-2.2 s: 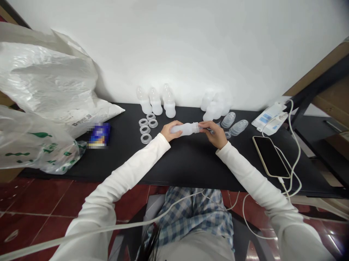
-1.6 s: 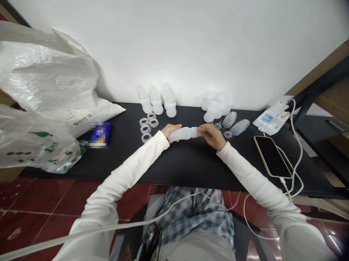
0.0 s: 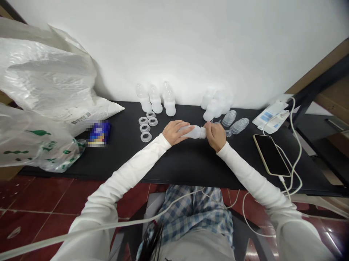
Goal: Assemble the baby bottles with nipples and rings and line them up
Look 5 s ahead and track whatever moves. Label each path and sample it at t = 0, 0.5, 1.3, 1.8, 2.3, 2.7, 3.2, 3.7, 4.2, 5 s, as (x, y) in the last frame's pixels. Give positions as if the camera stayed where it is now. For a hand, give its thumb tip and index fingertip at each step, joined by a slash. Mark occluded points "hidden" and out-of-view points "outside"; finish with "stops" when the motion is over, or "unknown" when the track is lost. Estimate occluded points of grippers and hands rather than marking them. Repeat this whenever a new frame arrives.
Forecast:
frosted baby bottle: (191, 132) (183, 122) (186, 135) (190, 131) (186, 108) (184, 101) (176, 98) (175, 102) stops
screw ring with nipple: (203, 133) (194, 120) (200, 132) (202, 131) (186, 100) (184, 93) (177, 90) stops
clear dome cap: (231, 115) (231, 114) (204, 132) (206, 131) (186, 96) (184, 89) (177, 86) (174, 86) stops
translucent screw ring: (146, 137) (146, 137) (146, 137) (146, 137) (146, 137) (146, 137) (146, 137) (146, 137) (146, 136) (191, 125)
clear silicone nipple: hidden (210, 124) hidden hidden hidden hidden hidden hidden (197, 128) (196, 127)
left hand: (189, 136)/(192, 127) (185, 127)/(182, 116) (192, 130)/(190, 135) (194, 137)/(191, 125) (189, 113)/(182, 104) (187, 106)/(187, 102) (180, 103)/(180, 97) (187, 113)/(187, 103) (161, 137)/(156, 127) (187, 120)/(187, 122)
right hand: (206, 122)/(203, 132) (228, 110)/(230, 109) (207, 128)/(202, 129) (209, 120)/(209, 129) (207, 124)/(207, 124) (207, 126)/(207, 124) (207, 126)/(207, 124) (206, 124)/(203, 122) (198, 127)/(196, 124) (195, 127)/(195, 124)

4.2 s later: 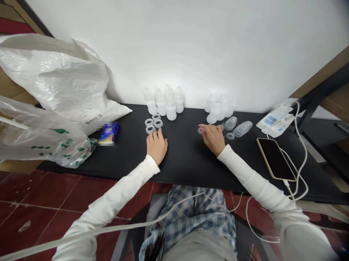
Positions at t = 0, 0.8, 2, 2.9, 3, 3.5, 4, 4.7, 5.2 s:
translucent screw ring: (152, 137) (194, 127) (195, 131) (194, 128) (194, 128) (193, 129) (193, 127) (197, 128) (219, 121)
clear silicone nipple: (201, 130) (200, 129) (196, 132) (194, 129) (194, 128) (193, 128) (193, 127) (197, 126) (225, 122)
left hand: (165, 139)/(161, 129) (191, 122)/(190, 124) (197, 130)/(193, 129) (194, 127)/(195, 125) (194, 128)/(195, 123) (194, 128)/(191, 127) (194, 126)/(191, 125) (195, 128)/(194, 123) (212, 122)/(205, 111)
right hand: (202, 130)/(199, 126) (199, 129)/(198, 127) (195, 129)/(197, 128) (194, 126)/(198, 127) (194, 125)/(198, 125) (192, 126)/(198, 125) (194, 125)/(195, 125) (199, 122)/(197, 121) (219, 113)/(221, 120)

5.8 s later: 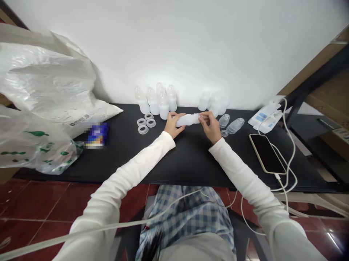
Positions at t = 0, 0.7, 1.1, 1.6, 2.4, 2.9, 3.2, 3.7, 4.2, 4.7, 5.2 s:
translucent screw ring: (197, 118) (189, 127) (190, 124) (188, 128) hidden hidden hidden (186, 104) (185, 96) (183, 93) (184, 93)
clear silicone nipple: (202, 119) (195, 127) (195, 125) (194, 129) hidden hidden hidden (187, 99) (186, 90) (184, 87) (184, 87)
frosted baby bottle: (186, 120) (176, 129) (178, 127) (176, 129) (183, 130) (188, 130) (190, 131) (184, 113) (184, 103) (183, 99) (183, 102)
clear silicone nipple: hidden hidden hidden hidden hidden hidden hidden hidden hidden (206, 127) (198, 127)
left hand: (185, 125)/(185, 114) (176, 117)/(176, 126) (175, 116)/(177, 126) (172, 118)/(173, 126) (183, 126)/(181, 128) (183, 131)/(187, 129) (185, 130)/(189, 130) (187, 118)/(181, 115) (188, 104)/(183, 101) (187, 102)/(187, 102) (162, 129)/(159, 120)
right hand: (199, 117)/(200, 116) (191, 131)/(190, 123) (193, 128)/(192, 118) (190, 132)/(188, 125) (192, 125)/(191, 125) (197, 125)/(197, 133) (192, 126)/(192, 134) (206, 120)/(206, 127) (208, 128)/(210, 128) (208, 129)/(204, 126) (197, 127)/(198, 122)

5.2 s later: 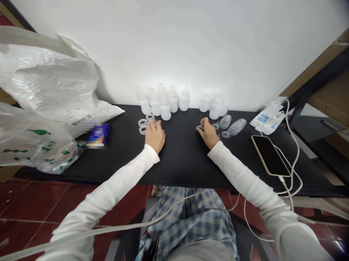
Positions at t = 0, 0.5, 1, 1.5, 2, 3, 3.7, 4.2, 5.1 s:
translucent screw ring: (143, 130) (186, 133) (191, 124) (192, 125) (189, 125) (190, 123) (193, 124) (216, 113) (194, 124)
clear silicone nipple: (200, 128) (199, 125) (195, 124) (193, 123) (190, 126) (190, 124) (194, 123) (224, 115) (201, 125)
frosted baby bottle: (215, 111) (215, 111) (215, 111) (215, 111) (215, 111) (215, 111) (215, 111) (214, 108) (182, 123)
left hand: (163, 130)/(160, 121) (187, 135)/(190, 128) (189, 118)/(188, 122) (194, 121)/(193, 121) (191, 124)/(189, 123) (189, 126)/(187, 123) (189, 125)/(191, 117) (218, 116)/(210, 107) (181, 122)/(178, 116)
right hand: (198, 128)/(199, 123) (197, 126)/(199, 119) (193, 121)/(196, 123) (192, 117)/(195, 117) (189, 123)/(189, 122) (188, 122)/(191, 120) (196, 117)/(194, 122) (219, 108)/(224, 112) (193, 130)/(198, 122)

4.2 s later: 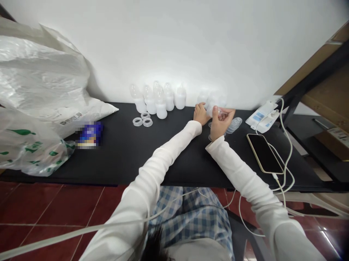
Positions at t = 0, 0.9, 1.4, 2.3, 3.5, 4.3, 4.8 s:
translucent screw ring: (212, 112) (190, 122) (191, 124) (193, 117) (193, 129) (196, 126) (179, 99)
clear silicone nipple: (220, 114) (197, 124) (197, 125) (201, 116) (198, 129) (185, 105) (179, 93)
frosted baby bottle: (210, 107) (178, 122) (178, 123) (180, 120) (181, 128) (184, 126) (177, 110)
clear dome cap: (222, 119) (222, 119) (222, 119) (220, 114) (198, 129) (200, 126) (179, 93)
left hand: (214, 114)/(207, 105) (177, 121)/(174, 114) (177, 115)/(177, 120) (182, 127)/(176, 117) (179, 115)/(177, 130) (183, 131)/(181, 121) (180, 114)/(175, 113)
right hand: (216, 107)/(221, 111) (189, 128)/(194, 121) (188, 128)/(193, 120) (211, 108)/(212, 113) (190, 132)/(192, 127) (200, 116)/(204, 125) (203, 122)/(205, 124)

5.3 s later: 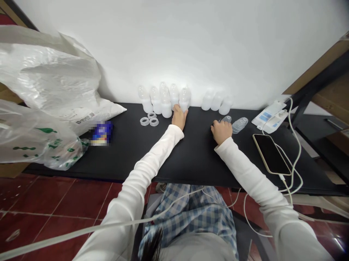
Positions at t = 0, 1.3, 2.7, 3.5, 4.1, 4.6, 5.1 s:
translucent screw ring: (154, 122) (194, 123) (195, 126) (194, 125) (195, 124) (197, 125) (213, 116)
clear silicone nipple: hidden (201, 124) (196, 128) (195, 126) (195, 124) (198, 122) (221, 116)
left hand: (188, 110)/(183, 107) (192, 117)/(192, 119) (196, 125)/(194, 123) (194, 125)/(192, 123) (194, 125)/(192, 122) (197, 125)/(193, 121) (210, 109)/(201, 100)
right hand: (212, 125)/(213, 126) (198, 123)/(198, 121) (194, 123)/(198, 125) (194, 123)/(199, 124) (194, 125)/(198, 122) (202, 119)/(199, 118) (218, 112)/(219, 114)

